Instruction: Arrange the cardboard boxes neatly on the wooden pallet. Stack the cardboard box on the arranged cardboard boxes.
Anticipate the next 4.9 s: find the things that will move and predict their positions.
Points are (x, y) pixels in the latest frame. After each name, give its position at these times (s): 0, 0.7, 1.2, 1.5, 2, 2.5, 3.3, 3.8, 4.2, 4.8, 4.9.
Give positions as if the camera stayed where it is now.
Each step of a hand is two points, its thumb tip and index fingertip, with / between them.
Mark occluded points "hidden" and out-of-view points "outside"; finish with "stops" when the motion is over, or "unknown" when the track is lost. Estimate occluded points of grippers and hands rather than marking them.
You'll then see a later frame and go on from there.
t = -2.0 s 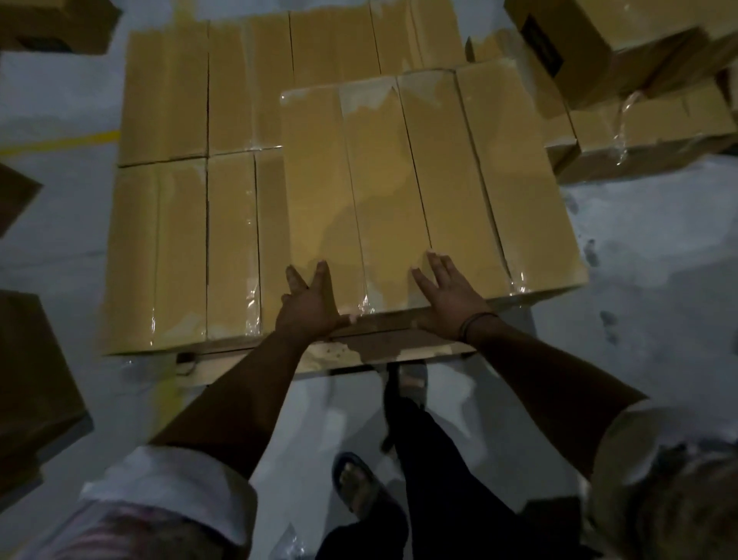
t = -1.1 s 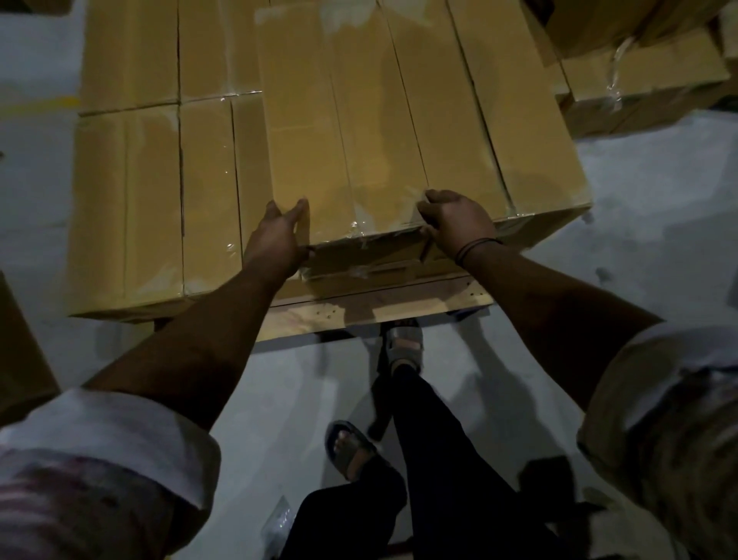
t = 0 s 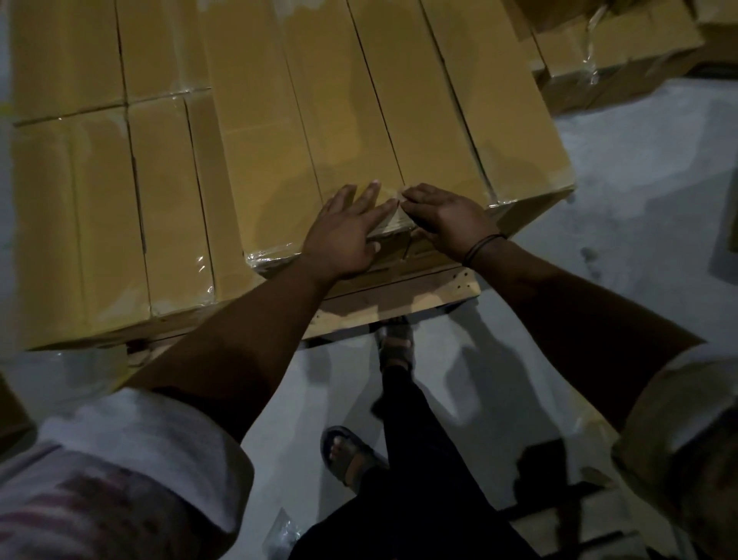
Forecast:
left hand: (380, 246)/(393, 194) (272, 156)/(226, 126) (260, 65)/(220, 34) (256, 56)/(218, 25) outside (244, 10)/outside (280, 126)/(242, 90) (101, 314)/(65, 268) outside outside outside
right hand: (422, 233)/(406, 201) (341, 144)/(372, 96) (315, 58)/(343, 11) (301, 20)/outside (300, 18)/outside (298, 20)/outside (310, 78)/(340, 36) (95, 238)/(120, 175) outside outside outside

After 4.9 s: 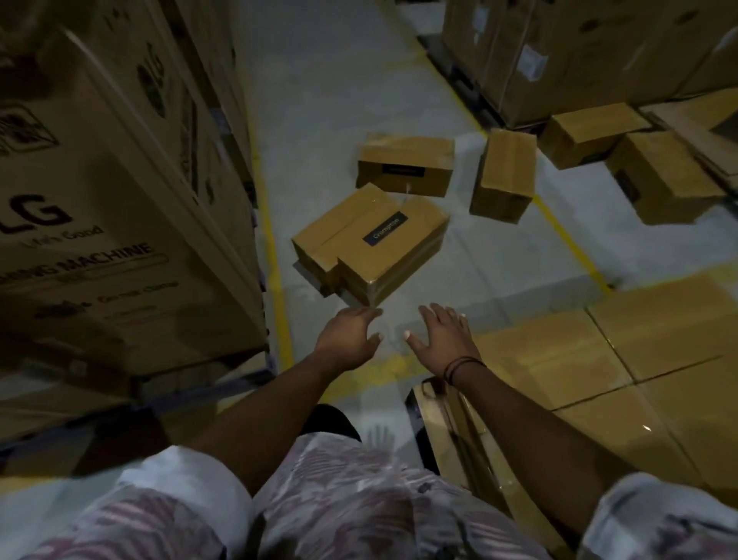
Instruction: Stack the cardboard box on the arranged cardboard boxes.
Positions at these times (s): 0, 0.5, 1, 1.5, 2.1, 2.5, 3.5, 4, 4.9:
Crompton cardboard box with loose tape: (393, 248) (393, 248) (393, 248) (393, 248) (407, 253) (419, 268) (435, 258) (476, 263) (539, 414)
left hand: (383, 333)/(379, 311) (340, 256)/(340, 246) (338, 209)/(338, 208) (356, 193)/(354, 190) unknown
right hand: (407, 331)/(421, 307) (372, 249)/(390, 237) (363, 212)/(381, 209) (380, 197)/(392, 195) (374, 226)/(384, 227) (401, 230)/(419, 232) (440, 214)/(462, 226) (492, 190)/(521, 215) (575, 369)/(617, 401)

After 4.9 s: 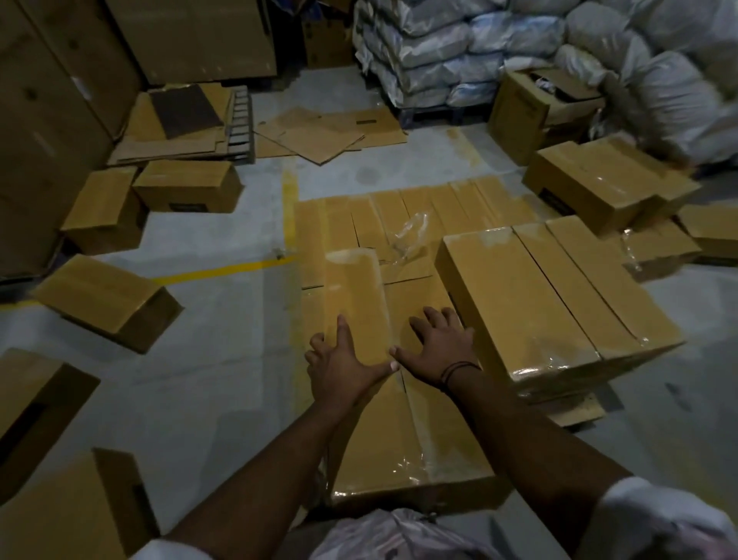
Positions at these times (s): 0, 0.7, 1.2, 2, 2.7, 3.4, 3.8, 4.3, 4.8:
Crompton cardboard box with loose tape: (401, 369) (420, 317) (433, 312) (433, 311) (439, 313) (440, 312) (436, 311) stops
left hand: (400, 361)/(337, 313) (418, 306)/(378, 272) (431, 309)/(401, 285) (451, 374)/(425, 354) (426, 403)/(421, 362) (426, 400)/(421, 364) (424, 361)/(403, 340) (410, 322)/(394, 313) (396, 281)/(376, 274)
right hand: (392, 347)/(413, 321) (423, 303)/(435, 283) (443, 310)/(446, 291) (486, 379)/(472, 346) (503, 385)/(487, 353) (502, 383)/(488, 354) (484, 355)/(484, 331) (453, 297)/(463, 278) (443, 280)/(454, 261)

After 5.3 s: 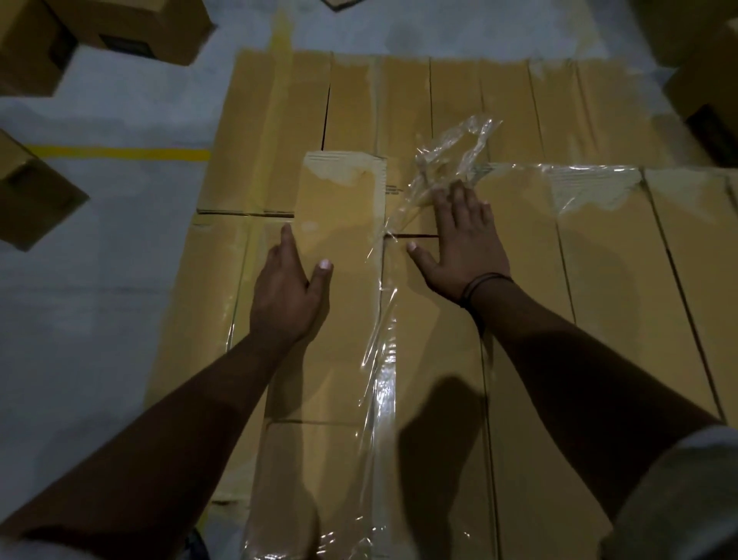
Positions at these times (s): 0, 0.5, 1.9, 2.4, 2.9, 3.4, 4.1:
Crompton cardboard box with loose tape: (381, 341) (378, 326) stops
left hand: (327, 258)/(283, 223) (324, 258)/(280, 224) (326, 260)/(282, 225) (326, 260)/(283, 225) (317, 321)/(269, 286) (221, 502)/(140, 445) unknown
right hand: (414, 240)/(442, 193) (394, 209)/(389, 169) (375, 167)/(399, 166) (414, 233)/(459, 193) (422, 383)/(476, 327) (262, 512)/(323, 373) unknown

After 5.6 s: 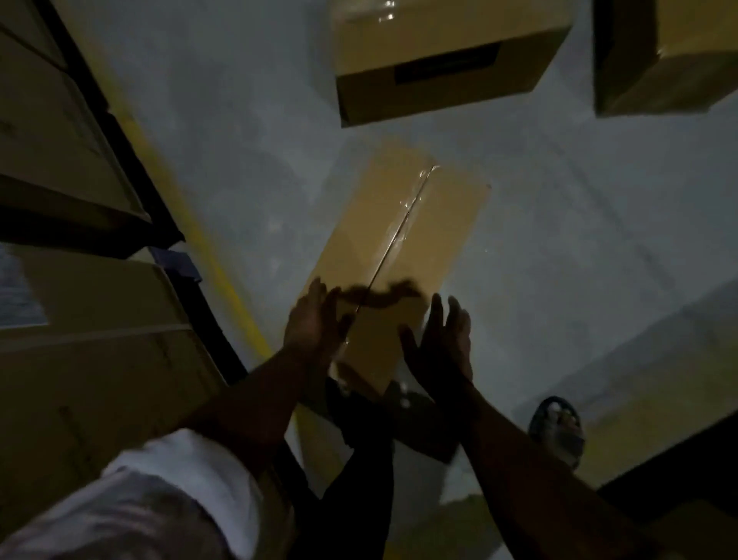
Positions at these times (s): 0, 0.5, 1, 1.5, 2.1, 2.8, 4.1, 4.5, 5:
cardboard box with a taped center seam: (386, 266) (389, 271) (554, 360) outside hidden hidden outside outside outside
left hand: (354, 311)/(326, 287) (364, 289)/(354, 238) (532, 393)/(503, 277) unknown
right hand: (400, 326)/(438, 295) (385, 295)/(422, 259) (622, 397)/(657, 311) unknown

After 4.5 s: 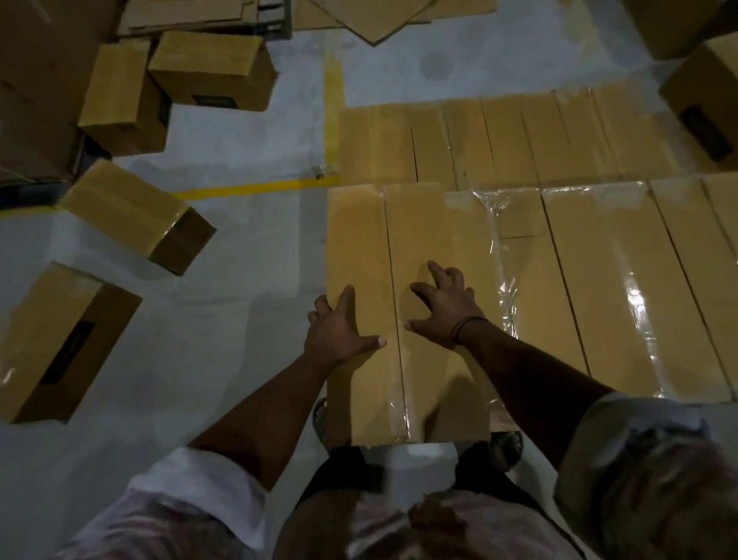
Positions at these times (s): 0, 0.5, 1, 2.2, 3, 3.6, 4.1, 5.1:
left hand: (386, 341)/(345, 286) (389, 332)/(350, 283) (388, 359)/(352, 309) (377, 453)/(357, 376) (379, 428)/(355, 363) (375, 325)/(340, 304) (361, 266)/(339, 252) (366, 264)/(335, 246)
right hand: (407, 326)/(414, 288) (417, 319)/(417, 288) (431, 364)/(423, 320) (469, 437)/(451, 365) (466, 421)/(454, 363) (423, 333)/(443, 295) (418, 263)/(447, 239) (424, 264)/(443, 240)

